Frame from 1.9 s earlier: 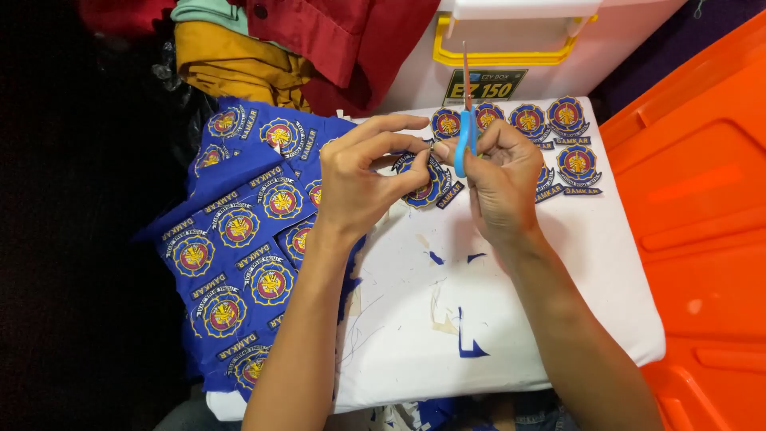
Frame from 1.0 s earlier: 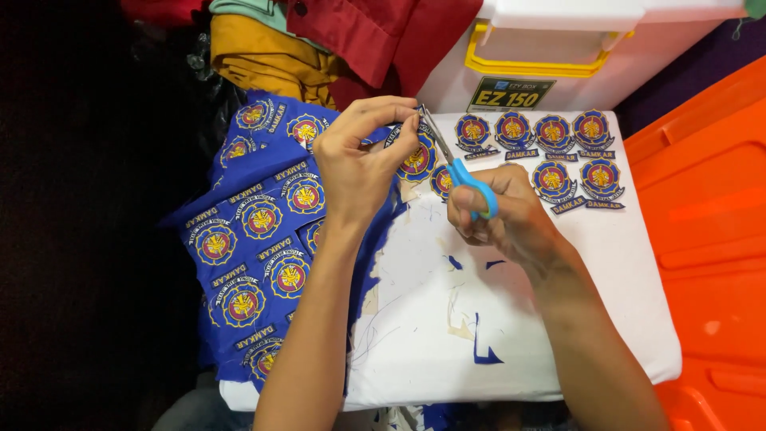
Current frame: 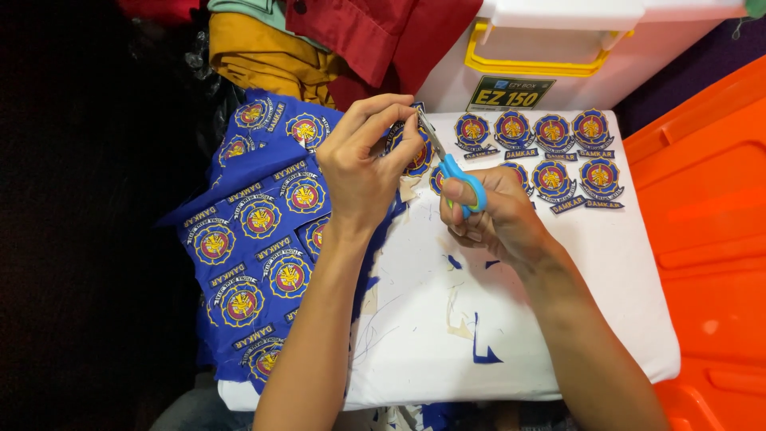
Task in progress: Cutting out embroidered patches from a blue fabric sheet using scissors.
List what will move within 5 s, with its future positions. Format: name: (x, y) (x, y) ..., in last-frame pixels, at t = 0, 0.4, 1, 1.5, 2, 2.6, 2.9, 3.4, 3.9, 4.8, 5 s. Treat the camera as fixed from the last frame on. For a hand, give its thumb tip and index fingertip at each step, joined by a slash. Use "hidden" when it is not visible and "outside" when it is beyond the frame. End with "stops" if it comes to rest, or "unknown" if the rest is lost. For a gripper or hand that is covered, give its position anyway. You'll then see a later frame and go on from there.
blue-handled scissors: (449, 163) (446, 162) (478, 144) (458, 161) (459, 162) (458, 161) (450, 176) (468, 148) (446, 155) stops
embroidered DAMKAR patch: (412, 146) (411, 146) (426, 146) (420, 141) (423, 144) (423, 143) (424, 141) (424, 140) (423, 132) stops
left hand: (411, 114)/(416, 113) (411, 111)/(414, 112) (423, 115)/(420, 102) (421, 116)/(409, 95) (424, 121)/(409, 97) (428, 123)/(412, 97) (427, 122)/(409, 96) (411, 112)/(394, 83) (408, 113)/(409, 86) (410, 114)/(397, 94) (411, 114)/(399, 94)
right hand: (447, 182)/(448, 221) (443, 183)/(450, 222) (474, 167)/(469, 200) (468, 182)/(462, 224) (472, 179)/(464, 224) (469, 180)/(467, 224) (459, 205)/(465, 234) (464, 174)/(498, 176) (448, 174)/(483, 185) (441, 179)/(479, 187) (443, 178)/(479, 187)

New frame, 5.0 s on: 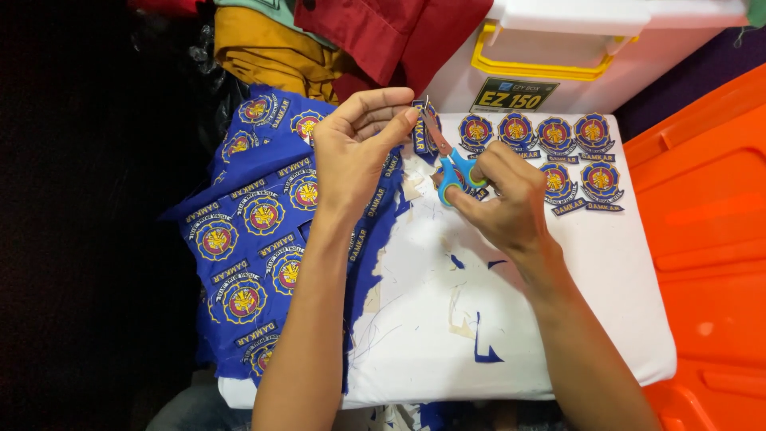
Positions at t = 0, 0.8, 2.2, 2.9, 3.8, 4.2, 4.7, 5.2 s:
blue-handled scissors: (448, 157) (449, 157) (450, 159) (464, 153) (455, 159) (457, 160) (473, 145) (482, 138)
embroidered DAMKAR patch: (425, 127) (425, 131) (424, 125) (424, 145) (408, 149) (411, 151) (433, 196) (438, 196)
left hand: (418, 113)/(406, 92) (419, 115)/(405, 92) (415, 113)/(405, 85) (419, 120)/(416, 100) (411, 128)/(405, 102) (411, 127)/(405, 104) (442, 178)/(452, 157) (440, 172)/(442, 150)
right hand: (447, 178)/(482, 187) (454, 178)/(484, 187) (449, 181)/(483, 187) (466, 169)/(500, 176) (462, 175)/(495, 183) (465, 175)/(496, 185) (449, 177)/(484, 185) (453, 168)/(488, 183)

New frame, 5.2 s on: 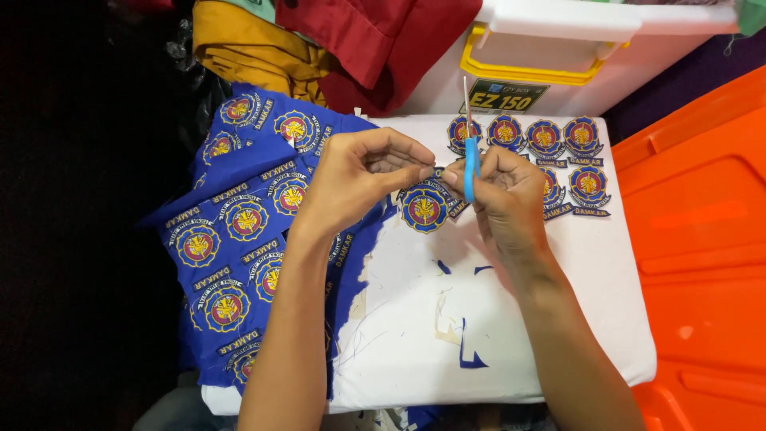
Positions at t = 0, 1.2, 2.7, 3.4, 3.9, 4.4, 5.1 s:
blue-handled scissors: (470, 144) (481, 141) (484, 153) (459, 172) (456, 174) (465, 175) (471, 179)
embroidered DAMKAR patch: (425, 202) (422, 172) (388, 149) stops
left hand: (427, 179)/(429, 157) (447, 163)/(445, 164) (408, 135)/(403, 137) (404, 138)/(397, 133) (405, 141)/(397, 136) (406, 140)/(401, 137) (422, 140)/(412, 124)
right hand: (441, 174)/(476, 189) (457, 180)/(479, 189) (498, 190)/(527, 158) (475, 184)/(498, 191) (472, 185)/(495, 194) (475, 185)/(498, 191) (450, 206)/(478, 209)

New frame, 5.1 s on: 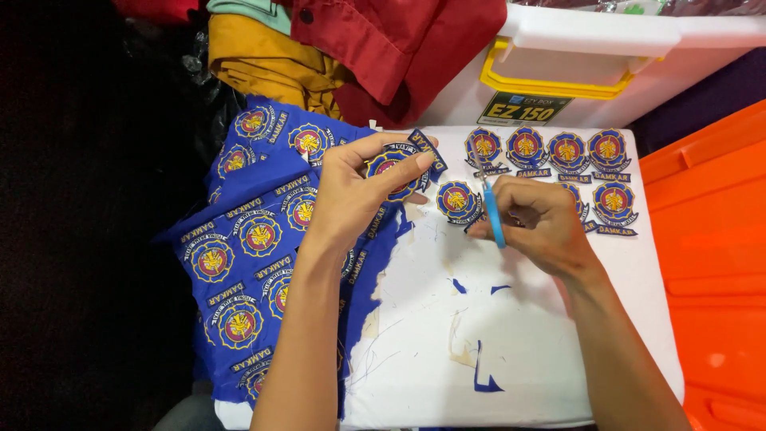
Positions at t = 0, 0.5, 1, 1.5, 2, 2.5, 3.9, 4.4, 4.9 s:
blue-handled scissors: (488, 198) (494, 186) (539, 144) (518, 169) (487, 199) (462, 194) (520, 165) (516, 166) (476, 196)
embroidered DAMKAR patch: (401, 168) (418, 177) (458, 171) (459, 216) (408, 172) (398, 169) (436, 201) (437, 212) (405, 168)
left hand: (437, 161)/(428, 142) (443, 185)/(431, 155) (473, 191)/(492, 194) (480, 228)/(480, 187) (437, 168)/(426, 153) (433, 159)/(420, 150) (461, 196)/(475, 175) (471, 209)/(474, 198) (424, 141)/(422, 138)
right hand: (465, 225)/(495, 229) (480, 222)/(479, 230) (501, 180)/(507, 177) (489, 205)/(529, 205) (462, 234)/(485, 227) (452, 223)/(492, 225) (479, 198)/(514, 205) (477, 198)/(508, 204) (485, 212)/(477, 254)

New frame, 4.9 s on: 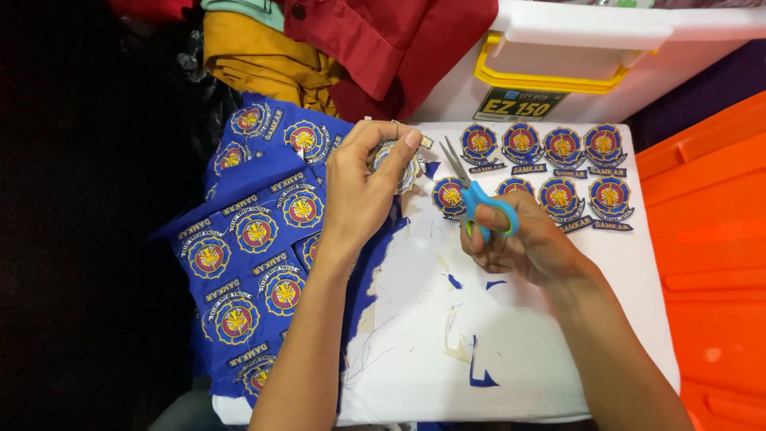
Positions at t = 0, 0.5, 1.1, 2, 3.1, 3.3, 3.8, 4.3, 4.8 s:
blue-handled scissors: (470, 190) (487, 174) (515, 156) (523, 158) (483, 189) (472, 196) (470, 196) (481, 193) (523, 154)
embroidered DAMKAR patch: (399, 163) (408, 169) (441, 193) (455, 192) (441, 186) (433, 182) (431, 182) (427, 179) (465, 200)
left hand: (417, 135)/(416, 133) (424, 143)/(424, 142) (460, 174)/(460, 169) (460, 195)/(443, 169) (441, 154)/(438, 141) (436, 147)/(432, 136) (434, 150)/(429, 139) (429, 148)/(426, 137) (468, 198)/(469, 184)
right hand: (479, 207)/(472, 249) (466, 205)/(469, 216) (480, 182)/(518, 198) (483, 180)/(526, 198) (479, 225)/(476, 236) (475, 235)/(476, 254) (468, 231)/(477, 249) (473, 233)/(491, 243) (485, 183)/(521, 201)

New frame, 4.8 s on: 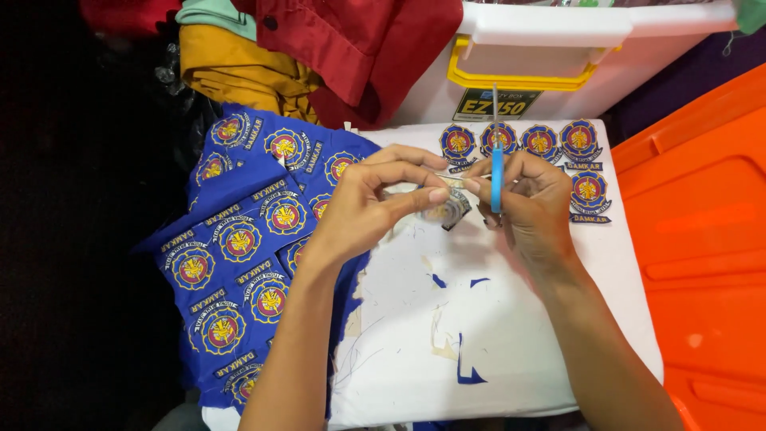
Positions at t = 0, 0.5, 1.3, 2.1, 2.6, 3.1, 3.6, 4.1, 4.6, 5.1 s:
blue-handled scissors: (497, 152) (512, 149) (482, 172) (501, 178) (502, 170) (471, 184) (470, 217) (476, 227) (479, 235) (478, 234)
embroidered DAMKAR patch: (442, 200) (450, 191) (431, 212) (444, 208) (421, 216) (398, 195) (393, 215) (404, 233) (405, 242) (406, 242)
left hand: (443, 198)/(444, 184) (447, 226)/(401, 234) (437, 187)/(438, 180) (426, 199)/(441, 185) (452, 217)/(460, 183) (418, 185)/(418, 155) (409, 174)/(413, 174) (416, 184)/(424, 194) (429, 198)/(435, 205) (431, 198)/(436, 204)
right hand: (461, 182)/(498, 198) (472, 183)/(510, 195) (454, 202)/(489, 211) (460, 209)/(503, 217) (462, 200)/(500, 211) (457, 228)/(486, 232) (464, 259)/(492, 253) (483, 270)/(510, 259) (489, 279)/(519, 262) (485, 278)/(515, 263)

